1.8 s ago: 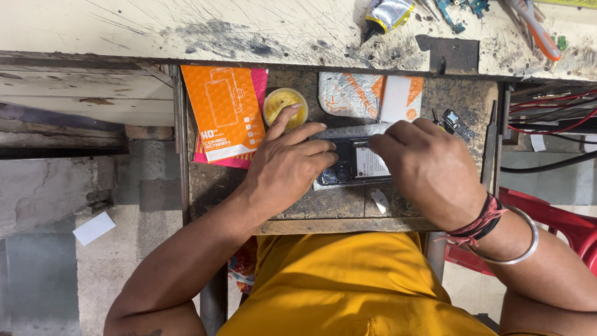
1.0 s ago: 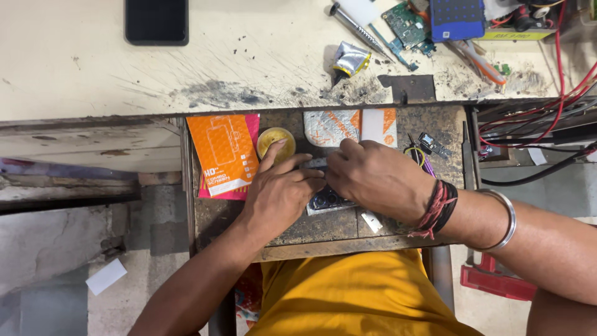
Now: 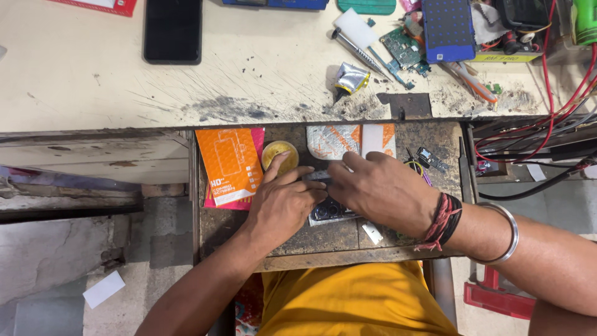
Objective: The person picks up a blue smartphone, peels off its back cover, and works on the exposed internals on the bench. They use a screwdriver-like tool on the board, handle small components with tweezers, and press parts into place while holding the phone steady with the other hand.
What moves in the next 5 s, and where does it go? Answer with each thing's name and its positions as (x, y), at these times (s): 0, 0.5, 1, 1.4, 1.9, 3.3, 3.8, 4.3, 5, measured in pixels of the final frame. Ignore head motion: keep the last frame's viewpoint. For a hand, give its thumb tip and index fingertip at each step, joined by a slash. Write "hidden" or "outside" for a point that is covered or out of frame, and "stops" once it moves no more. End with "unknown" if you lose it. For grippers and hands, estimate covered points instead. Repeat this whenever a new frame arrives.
blue-handled blade tool: hidden hidden hidden (355, 181) (365, 180) (408, 199) (412, 206) (402, 207) (373, 214)
left hand: (312, 200)/(321, 198) (316, 201)/(322, 198) (316, 199)/(325, 194) (318, 190)/(322, 182) (311, 177)/(312, 175) outside unknown
right hand: (354, 194)/(350, 187) (363, 194)/(355, 187) (371, 193)/(352, 185) (363, 185)/(357, 175) (371, 186)/(370, 176) (411, 203)/(413, 198) (414, 214)/(415, 212) (405, 213)/(407, 209) (403, 226)/(379, 209)

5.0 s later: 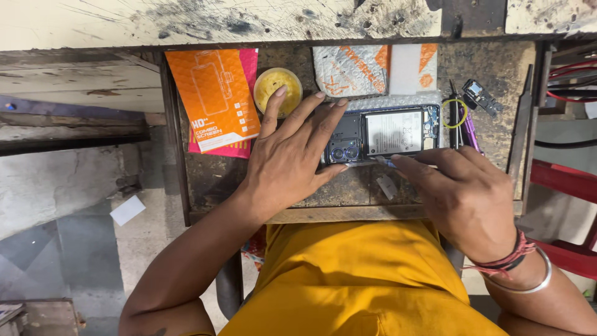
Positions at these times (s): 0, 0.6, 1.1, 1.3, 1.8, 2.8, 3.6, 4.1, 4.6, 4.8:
blue-handled blade tool: (391, 163) (385, 160) hidden hidden hidden hidden hidden hidden (374, 148) (383, 147)
left hand: (342, 169)/(340, 101) (342, 171)/(338, 102) (342, 168)/(336, 103) (341, 168)/(335, 103) (341, 165)/(331, 101) (340, 160)/(329, 94) (339, 162)/(329, 96) (341, 172)/(339, 113) (341, 156)/(339, 147) (338, 154)/(338, 146)
right hand: (426, 180)/(398, 158) (413, 177)/(391, 157) (392, 184)/(395, 174) (378, 189)/(379, 179) (387, 179)/(389, 171) (377, 177)/(377, 168) (393, 168)/(396, 159) (412, 178)/(385, 159) (386, 154)/(381, 144) (397, 154)/(394, 144)

